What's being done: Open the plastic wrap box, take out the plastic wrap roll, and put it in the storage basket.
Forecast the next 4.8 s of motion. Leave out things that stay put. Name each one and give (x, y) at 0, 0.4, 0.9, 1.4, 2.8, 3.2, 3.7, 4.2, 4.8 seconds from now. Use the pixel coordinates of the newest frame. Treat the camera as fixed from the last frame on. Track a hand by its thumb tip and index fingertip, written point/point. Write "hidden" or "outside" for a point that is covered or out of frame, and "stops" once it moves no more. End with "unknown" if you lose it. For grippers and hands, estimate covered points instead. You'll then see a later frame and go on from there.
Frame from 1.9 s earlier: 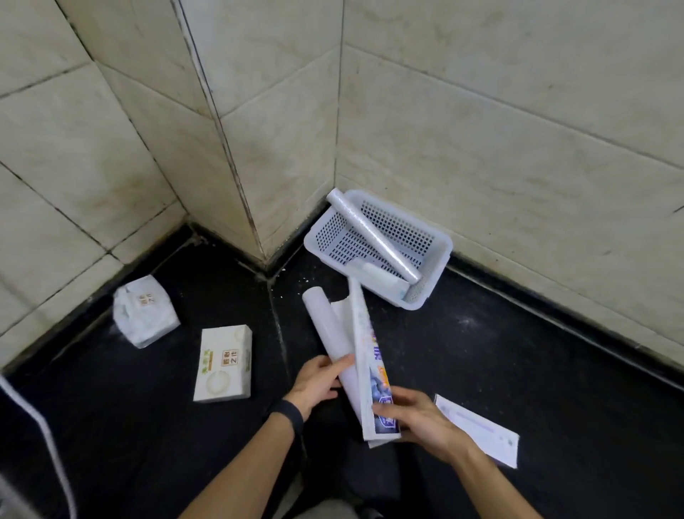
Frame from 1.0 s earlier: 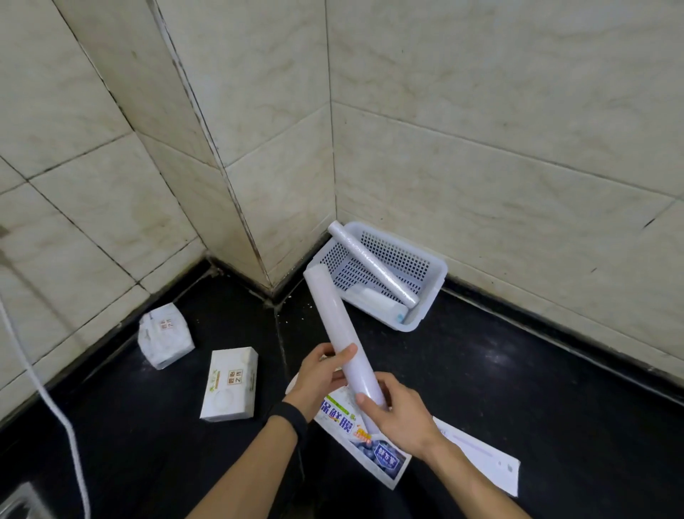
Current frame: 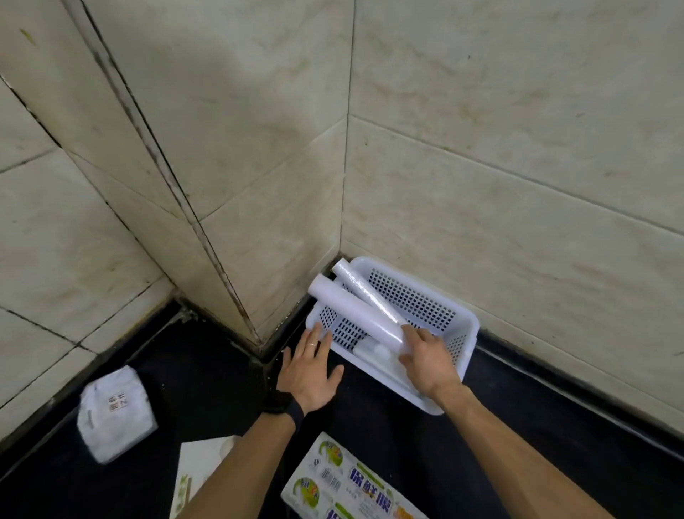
thick plastic wrap roll: (366, 318) (372, 307) (376, 307) (382, 308) (395, 286) (421, 270) (403, 269) (393, 283) (403, 290)
thin shiny plastic wrap roll: (372, 296) (372, 296) (372, 296) (372, 296) (372, 296) (388, 295) (380, 308) (380, 301) (395, 304)
short white roll of plastic bags: (383, 358) (383, 358) (383, 358) (383, 358) (383, 358) (383, 358) (383, 358) (383, 358) (401, 370)
left hand: (340, 361)/(327, 325) (347, 366)/(327, 327) (350, 367)/(328, 327) (345, 370)/(328, 328) (352, 306)/(338, 292) (394, 277)/(378, 289) (373, 295)/(370, 295) (381, 296)/(376, 299) (384, 365)/(406, 355)
right hand: (404, 355)/(405, 329) (404, 348)/(405, 319) (420, 346)/(416, 327) (422, 361)/(421, 333) (411, 334)/(424, 316) (437, 322)/(450, 298) (428, 312)/(436, 290) (415, 326)/(426, 303) (435, 363)/(436, 343)

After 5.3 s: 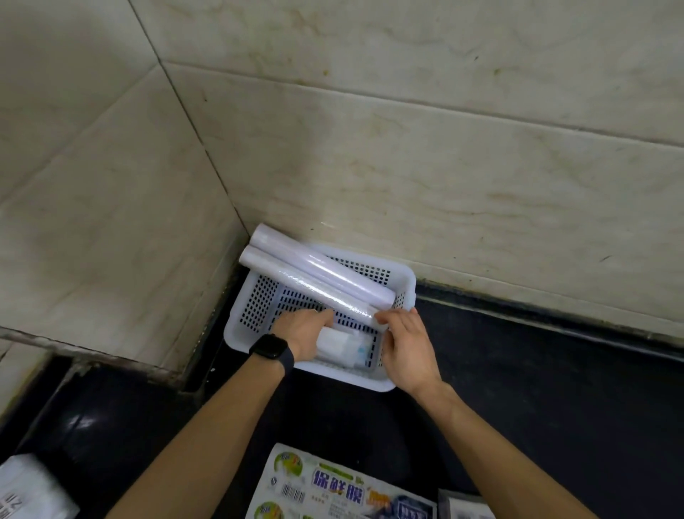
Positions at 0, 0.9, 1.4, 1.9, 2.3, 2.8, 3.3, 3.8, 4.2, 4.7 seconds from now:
short white roll of plastic bags: (340, 347) (322, 348) (271, 304) (244, 300) (261, 303) (316, 320) (350, 344) (340, 351) (322, 350) (336, 352)
small clear plastic bag bundle: hidden (341, 330) (323, 330) (323, 338) (323, 338) (374, 290) (386, 293) (352, 319) (329, 335) (339, 343)
left hand: (315, 343)/(327, 326) (301, 342)/(311, 337) (272, 316)/(275, 290) (256, 307)/(263, 298) (278, 323)/(271, 300) (295, 332)/(306, 324) (331, 347)/(348, 335) (314, 350)/(328, 326) (304, 349)/(311, 315) (319, 341)/(327, 325)
right hand: (389, 338)/(379, 319) (389, 342)/(380, 325) (348, 341)/(341, 316) (349, 354)/(349, 344) (347, 355)/(348, 342) (390, 313)/(389, 314) (403, 316)/(398, 314) (383, 327)/(376, 318) (350, 349)/(351, 333) (355, 358)/(357, 338)

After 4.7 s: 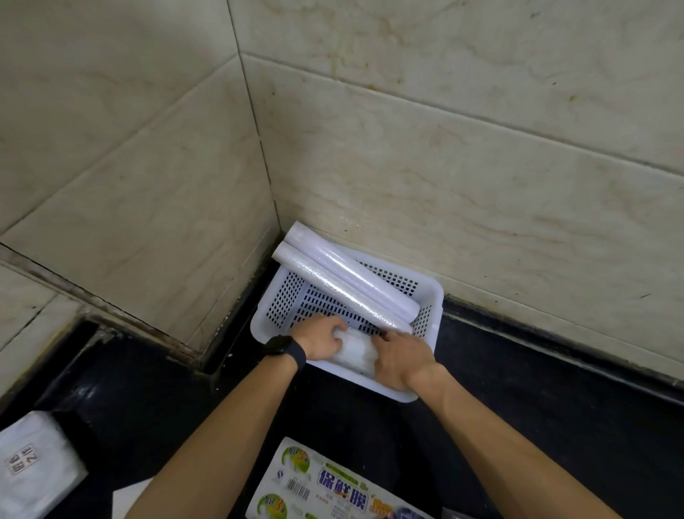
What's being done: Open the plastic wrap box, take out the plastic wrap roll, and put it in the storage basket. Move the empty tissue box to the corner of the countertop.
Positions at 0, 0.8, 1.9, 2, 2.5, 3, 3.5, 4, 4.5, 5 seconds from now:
white rectangular tissue box: (130, 499) (130, 499) (130, 499) (130, 499) outside outside outside outside stops
crumpled white tissue pack: (39, 463) (39, 463) (39, 463) (39, 463) (39, 463) (39, 463) (39, 463) (39, 463) (33, 460) (48, 388)
short white roll of plastic bags: (353, 354) (359, 351) (363, 339) stops
left hand: (339, 341)/(347, 326) (342, 334)/(345, 319) (247, 413)/(250, 385) (205, 459)/(205, 426) outside outside outside outside outside outside
right hand: (373, 362)/(376, 343) (384, 356)/(382, 330) (334, 414)/(326, 385) (301, 447)/(294, 411) outside outside/(137, 518) (71, 447)/(95, 376) outside/(25, 434) outside/(44, 454) (46, 420)/(73, 374)

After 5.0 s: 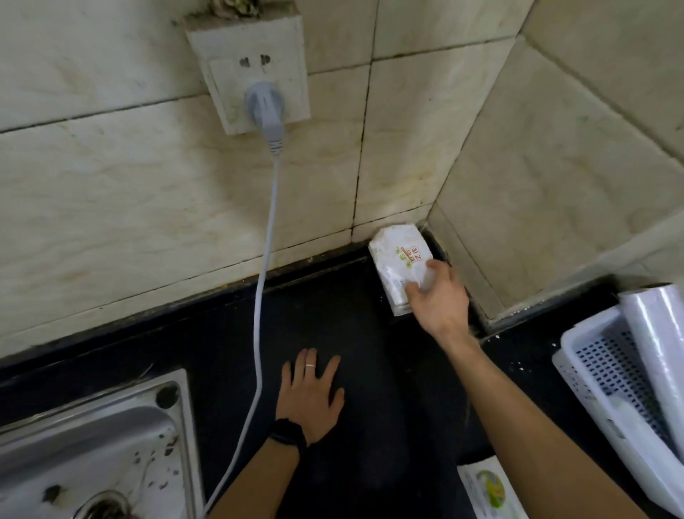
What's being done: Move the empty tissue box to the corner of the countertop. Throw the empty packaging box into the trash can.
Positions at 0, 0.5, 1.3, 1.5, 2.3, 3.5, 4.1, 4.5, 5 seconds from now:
printed plastic wrap box: (492, 490) (492, 490) (492, 490) (492, 490) (492, 490) outside outside hidden hidden
white rectangular tissue box: (400, 306) (400, 306) (416, 290) (416, 292) (421, 292) (421, 292) (421, 292) hidden hidden
crumpled white tissue pack: (402, 262) (409, 264) (417, 251) (418, 250) (426, 257) (426, 257) hidden hidden hidden
left hand: (339, 398)/(331, 374) (365, 368)/(355, 333) (365, 369)/(354, 334) (366, 369)/(355, 334) (364, 380)/(359, 341) outside outside unknown
right hand: (409, 285)/(431, 267) (390, 289)/(440, 275) (406, 286)/(448, 257) (408, 284)/(451, 253) (439, 316)/(465, 288) outside outside unknown

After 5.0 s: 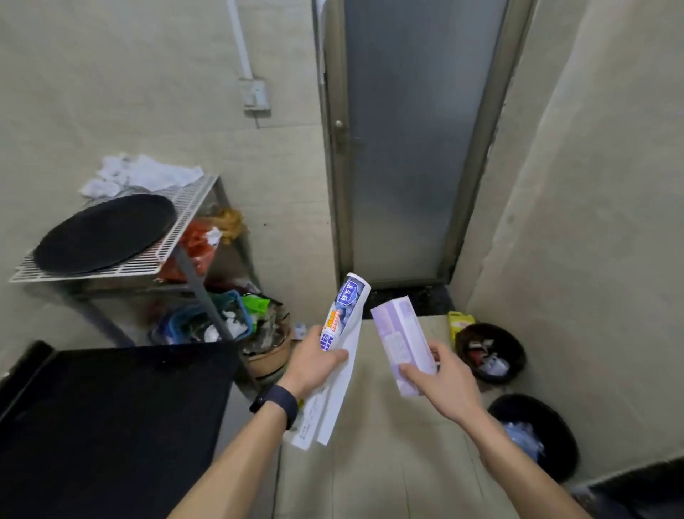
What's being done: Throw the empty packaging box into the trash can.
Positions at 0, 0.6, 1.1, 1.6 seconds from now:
printed plastic wrap box: (331, 362) (442, 295) (479, 292) (472, 345)
white and lilac carton: (405, 346) (509, 289) (532, 284) (507, 344)
left hand: (345, 351)/(335, 339) (450, 276)/(449, 266) (496, 269)/(484, 265) (480, 328)/(476, 317)
right hand: (404, 367)/(418, 352) (502, 294)/(519, 300) (528, 282)/(539, 296) (507, 339)/(517, 354)

